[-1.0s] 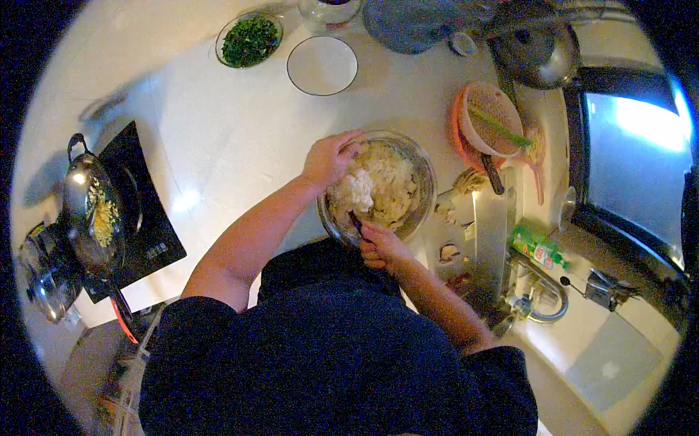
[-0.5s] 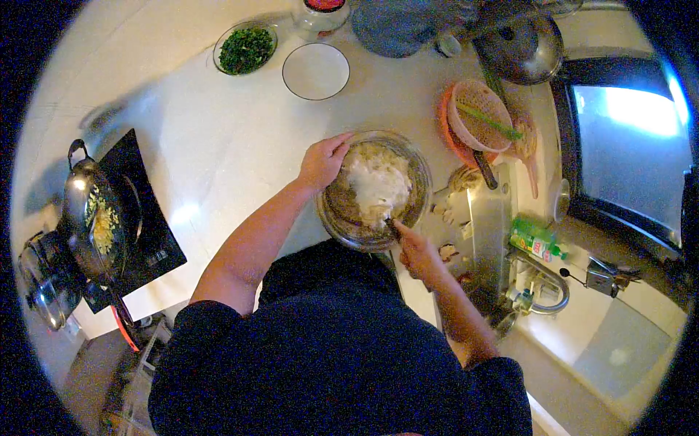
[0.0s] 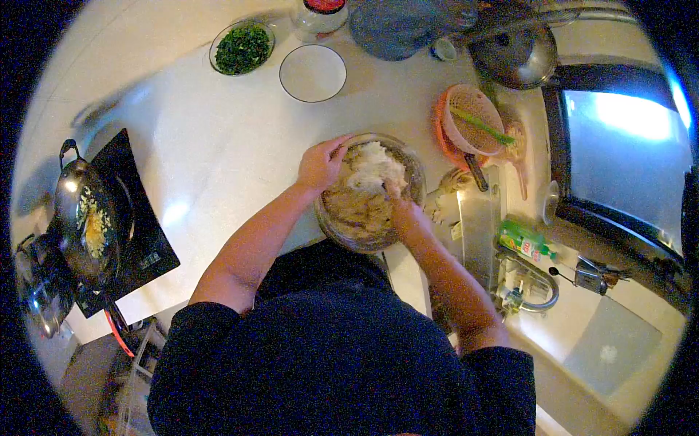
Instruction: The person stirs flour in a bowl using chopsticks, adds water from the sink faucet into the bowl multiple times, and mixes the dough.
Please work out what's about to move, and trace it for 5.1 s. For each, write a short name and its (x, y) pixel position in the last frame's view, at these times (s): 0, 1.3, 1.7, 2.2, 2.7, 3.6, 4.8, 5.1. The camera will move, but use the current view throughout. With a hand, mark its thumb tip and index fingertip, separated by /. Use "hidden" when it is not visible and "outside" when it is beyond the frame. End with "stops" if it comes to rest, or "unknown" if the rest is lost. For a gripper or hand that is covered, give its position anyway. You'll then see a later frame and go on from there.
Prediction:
pair of dark chopsticks: (388, 191) (415, 173) (369, 213) (361, 182) (403, 152) (358, 236) (376, 230) (406, 207)
right hand: (393, 210)/(389, 179) (425, 194)/(413, 174) (380, 230)/(371, 209) (368, 197)/(366, 180) (413, 172)/(405, 159) (364, 245)/(356, 235) (382, 230)/(382, 213) (416, 230)/(408, 209)

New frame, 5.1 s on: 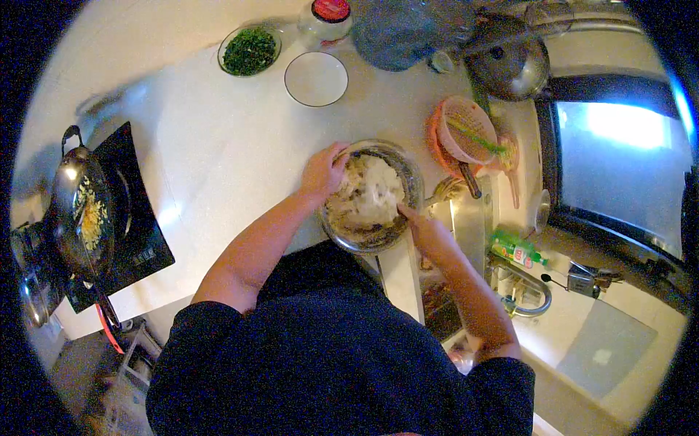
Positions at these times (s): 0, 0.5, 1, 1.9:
pair of dark chopsticks: (402, 209) (402, 221) (411, 244) (415, 260)
left hand: (347, 157)/(345, 147) (346, 158)/(344, 147) (382, 216)/(386, 210) (388, 201)/(392, 195)
right hand: (412, 232)/(403, 211) (414, 233)/(406, 217) (395, 224)/(394, 230) (417, 272)/(413, 270)

